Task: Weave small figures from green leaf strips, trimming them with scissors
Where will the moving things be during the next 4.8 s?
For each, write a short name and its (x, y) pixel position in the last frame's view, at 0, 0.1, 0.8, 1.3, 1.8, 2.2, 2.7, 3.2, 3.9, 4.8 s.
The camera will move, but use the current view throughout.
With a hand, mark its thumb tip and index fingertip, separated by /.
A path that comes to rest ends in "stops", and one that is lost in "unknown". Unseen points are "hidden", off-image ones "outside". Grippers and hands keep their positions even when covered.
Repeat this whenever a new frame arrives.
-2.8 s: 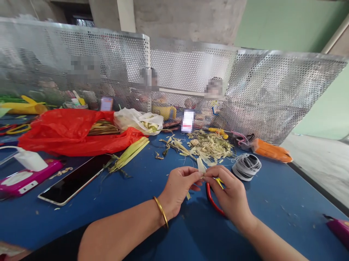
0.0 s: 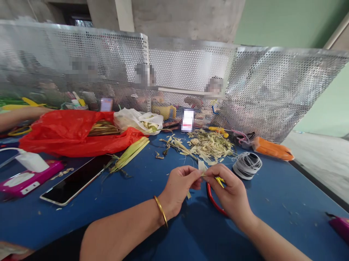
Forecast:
pale leaf strip: (202, 170) (202, 170) (204, 171) (204, 171) (203, 172) (204, 173) (204, 173) (204, 174) (205, 174) (206, 178)
left hand: (206, 170)/(202, 179) (206, 170)/(202, 178) (205, 173)/(205, 179) (206, 170)/(203, 178) (206, 172)/(202, 175) (206, 172)/(204, 176) (206, 170)/(203, 177) (205, 172)/(204, 174) (206, 175)/(206, 178) (208, 173)/(206, 187)
right hand: (207, 175)/(206, 179) (207, 175)/(205, 179) (207, 173)/(210, 176) (209, 174)/(210, 172) (208, 175)/(205, 177) (207, 174)/(209, 178) (208, 176)/(207, 175) (208, 175)/(208, 178) (208, 173)/(207, 176) (207, 175)/(209, 180)

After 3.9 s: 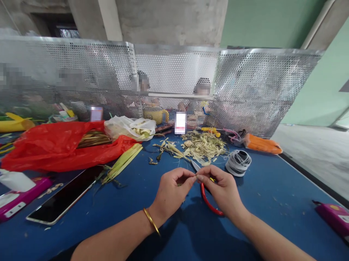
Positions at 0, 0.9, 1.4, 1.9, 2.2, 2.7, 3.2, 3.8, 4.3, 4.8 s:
red and yellow scissors: (206, 187) (206, 187) (206, 187) (206, 187) (206, 187) (206, 187) (206, 187) (206, 187) (211, 187) (246, 206)
pale leaf strip: (196, 176) (197, 180) (196, 188) (184, 166) (182, 161) hidden hidden hidden hidden hidden
grey wire spool: (238, 162) (238, 162) (238, 162) (238, 162) (243, 160) (231, 164) (231, 161) (240, 167) (244, 165) (244, 165)
left hand: (196, 177)/(197, 180) (198, 175)/(197, 189) (197, 190)/(195, 198) (187, 164)/(185, 170) (183, 160)/(183, 164) (205, 164)/(205, 167) (195, 163)/(195, 166) (190, 161)/(190, 164) stops
right hand: (199, 175)/(198, 178) (198, 177)/(200, 182) (196, 186)/(198, 190) (216, 163)/(212, 164) (222, 155)/(218, 158) (207, 180)/(205, 182) (217, 168)/(215, 164) (239, 165)/(241, 154) (224, 201)/(213, 183) (245, 205)/(233, 203)

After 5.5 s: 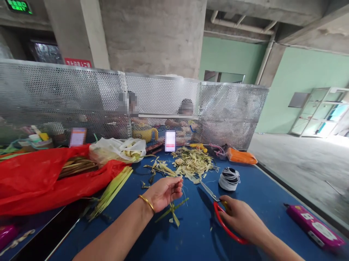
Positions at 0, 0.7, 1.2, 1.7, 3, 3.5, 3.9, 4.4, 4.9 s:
red and yellow scissors: (222, 209) (217, 201) stops
pale leaf strip: hidden (182, 194) (176, 191) (179, 193) (184, 208) (184, 208) (184, 211) (187, 198) (191, 191)
woven green leaf figure: (172, 209) (172, 209) (172, 209) (172, 209) (172, 209) (172, 209) (172, 209) (172, 209) (163, 179)
thin piece of wire: (191, 176) (188, 194) (186, 211) (191, 225) hidden hidden hidden (183, 222) (185, 221)
left hand: (182, 178)/(182, 181) (186, 193)/(181, 201) (179, 189)/(178, 198) (180, 192)/(180, 200) (185, 207)/(183, 215) (185, 209)/(184, 215) (182, 212)/(182, 217) (181, 218)/(178, 206) (168, 177)/(167, 180)
right hand: (220, 209)/(218, 203) (185, 207)/(180, 208) (196, 219)/(201, 226) (196, 196)/(192, 195) unknown

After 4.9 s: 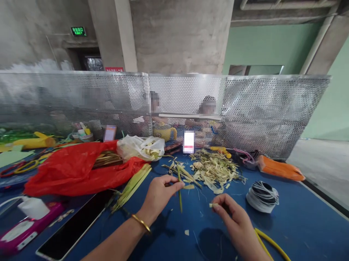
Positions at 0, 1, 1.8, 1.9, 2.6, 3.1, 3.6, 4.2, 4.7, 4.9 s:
pale leaf strip: (211, 206) (209, 226) (209, 218) (211, 217) (204, 217) (204, 217) (204, 218) (199, 209) (206, 228) (206, 230)
woven green leaf figure: (180, 186) (203, 229) (203, 211) (204, 210) (201, 214) (203, 213) (203, 216) (198, 209) (203, 221) (205, 224)
thin piece of wire: (203, 243) (212, 255) stops
left hand: (185, 184)/(184, 188) (203, 208)/(202, 214) (203, 206)/(205, 205) (199, 198)/(205, 207) (206, 213)/(208, 212) (207, 215)/(211, 216) (210, 218)/(211, 220) (201, 210)/(204, 210) (209, 228)/(212, 237) (209, 233)/(210, 246)
right hand: (214, 203)/(214, 211) (210, 220)/(214, 227) (212, 213)/(215, 219) (212, 213)/(215, 219) (207, 212)/(209, 218) (205, 213)/(209, 218) (206, 215)/(210, 220) (214, 216)/(204, 214) (206, 222)/(210, 229) (207, 225)/(205, 219)

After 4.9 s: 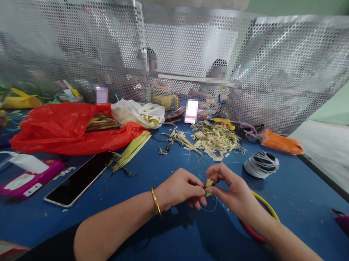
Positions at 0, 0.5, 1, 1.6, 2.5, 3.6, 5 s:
pale leaf strip: (207, 190) (211, 179) (207, 178) (205, 179) (206, 181) (203, 183) (194, 174)
woven green leaf figure: (208, 186) (210, 179) (206, 178) (203, 179) (204, 180) (201, 182) (192, 174)
thin piece of wire: (210, 210) (210, 210) (210, 211) (211, 210) (212, 210) (211, 210) (202, 188)
left hand: (211, 193)/(210, 202) (215, 185)/(211, 176) (213, 182)/(208, 177) (210, 179)/(204, 176) (208, 177)/(209, 183) (211, 181)/(209, 187) (198, 171)/(199, 178)
right hand: (207, 187)/(206, 181) (214, 173)/(214, 175) (210, 175)/(211, 179) (210, 177)/(209, 184) (210, 178)/(212, 186) (214, 185)/(206, 186) (208, 184)/(212, 189)

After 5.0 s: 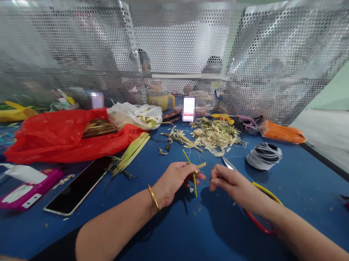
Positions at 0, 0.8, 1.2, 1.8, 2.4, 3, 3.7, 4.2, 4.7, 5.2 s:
pale leaf strip: (195, 171) (199, 175) (204, 183) (201, 173) (203, 180) (203, 173) (207, 186) (200, 171) (210, 186) (201, 175)
woven green leaf figure: (194, 171) (197, 175) (200, 183) (199, 173) (201, 180) (201, 173) (205, 186) (198, 171) (206, 187) (198, 176)
thin piece of wire: (204, 185) (207, 180) (208, 182) (206, 176) (205, 186) (206, 177) (210, 182) (204, 179) (211, 181) (204, 180)
left hand: (199, 168)/(201, 175) (204, 174)/(203, 179) (211, 183)/(206, 190) (208, 172)/(207, 177) (207, 181)/(207, 190) (208, 176)/(207, 175) (208, 191)/(209, 196) (205, 173)/(201, 171) (213, 191)/(211, 188) (203, 179)/(199, 176)
right hand: (211, 180)/(215, 186) (212, 178)/(214, 184) (216, 180)/(213, 184) (207, 176)/(213, 186) (213, 186)/(211, 197) (207, 177)/(211, 187) (216, 178)/(214, 188) (206, 178)/(210, 189) (212, 177)/(215, 185) (212, 184)/(207, 191)

